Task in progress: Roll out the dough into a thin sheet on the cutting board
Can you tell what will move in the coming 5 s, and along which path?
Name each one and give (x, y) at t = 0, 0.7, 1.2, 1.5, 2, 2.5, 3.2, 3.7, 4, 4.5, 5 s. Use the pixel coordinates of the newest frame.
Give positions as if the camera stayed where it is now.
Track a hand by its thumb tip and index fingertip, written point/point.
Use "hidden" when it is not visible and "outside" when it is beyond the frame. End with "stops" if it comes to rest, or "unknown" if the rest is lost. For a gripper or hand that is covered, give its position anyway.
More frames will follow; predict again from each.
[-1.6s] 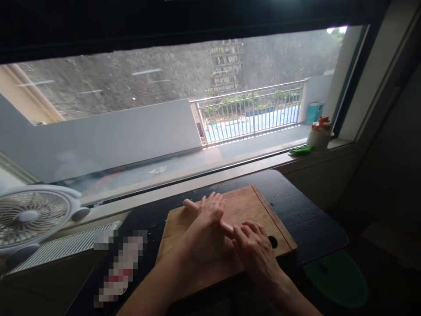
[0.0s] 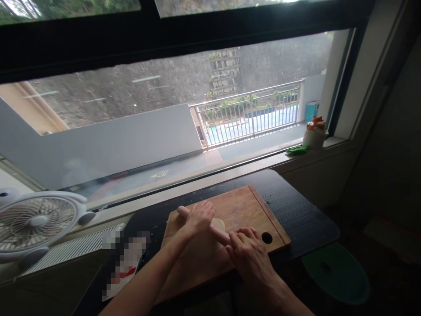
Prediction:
wooden rolling pin: (213, 230) (201, 244) (204, 242) (193, 256) (205, 240) (187, 259) (202, 248) (205, 245) (208, 239) (204, 246) (211, 234)
left hand: (214, 210)/(215, 208) (195, 229)/(198, 218) unknown
right hand: (230, 246)/(228, 241) (220, 264)/(214, 257) (222, 263)/(216, 256) (209, 280)/(196, 262) (220, 269)/(215, 261) (202, 293)/(189, 268) (215, 276)/(204, 260) (224, 269)/(217, 257) (228, 261)/(222, 252) (222, 270)/(219, 257) (232, 255)/(230, 247)

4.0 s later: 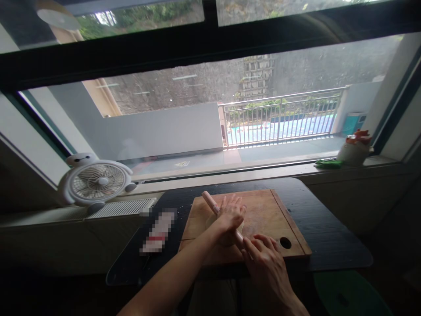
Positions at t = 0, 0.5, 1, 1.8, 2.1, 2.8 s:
wooden rolling pin: (229, 226) (226, 231) (232, 223) (238, 216) (229, 216) (206, 228)
left hand: (245, 206)/(243, 199) (235, 217)/(236, 205) (247, 202)/(249, 195) unknown
right hand: (248, 248)/(242, 239) (241, 255)/(239, 244) (251, 245)/(250, 238) (253, 233)/(251, 228) (255, 233)/(252, 233) (226, 198)/(228, 198)

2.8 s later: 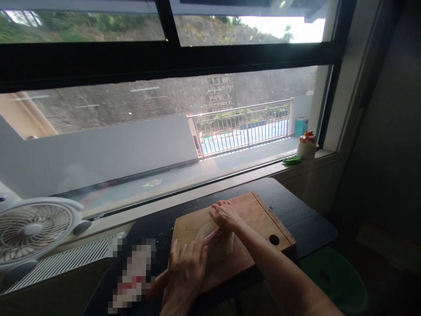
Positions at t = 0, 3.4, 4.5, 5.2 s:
wooden rolling pin: (196, 251) (203, 268) (202, 262) (197, 252)
right hand: (212, 212)/(214, 212) (184, 240)/(186, 244) (227, 234)/(222, 231) (227, 245)/(223, 226)

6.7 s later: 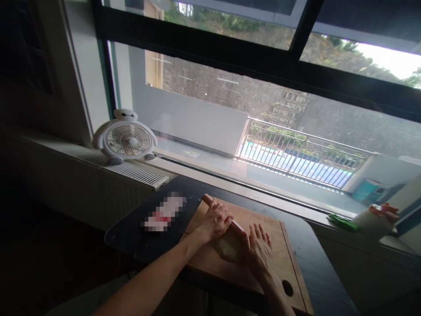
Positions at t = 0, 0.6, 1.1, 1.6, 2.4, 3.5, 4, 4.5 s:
wooden rolling pin: (230, 222) (235, 220) (221, 229) (231, 227) (229, 218) (207, 239) (198, 237) (198, 236)
left hand: (232, 217)/(231, 219) (241, 211)/(238, 215) (226, 227)/(229, 226) (243, 216)/(242, 210) (229, 204)/(227, 205) (186, 259)/(195, 240) unknown
right hand: (245, 233)/(250, 225) (252, 227)/(253, 222) (235, 263)/(235, 241) (245, 267)/(242, 244) (244, 222)/(240, 224) (228, 225)/(229, 215) (210, 205)/(210, 208) (216, 211)/(215, 209)

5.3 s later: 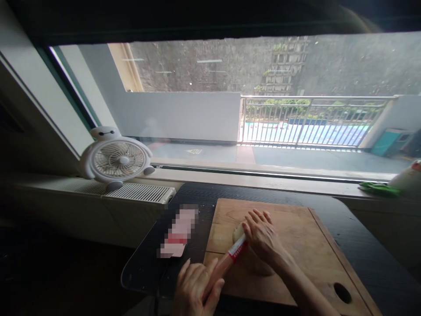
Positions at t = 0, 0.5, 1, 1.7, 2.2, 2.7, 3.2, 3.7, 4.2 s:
wooden rolling pin: (232, 255) (230, 252) (225, 245) (226, 247) (233, 251) stops
left hand: (220, 282)/(219, 261) (213, 275)/(215, 256) (209, 257)/(213, 247) (209, 260)/(212, 251) (169, 219)/(178, 211) (172, 212)/(182, 213) (146, 248)/(164, 238) (155, 238)/(171, 227) (221, 264)/(227, 246)
right hand: (247, 224)/(244, 218) (250, 230)/(246, 222) (242, 214)/(239, 208) (242, 215)/(239, 209) (251, 223)/(246, 219) (251, 223)/(246, 219) (252, 223)/(246, 218) (251, 222)/(246, 220) (258, 230)/(253, 227)

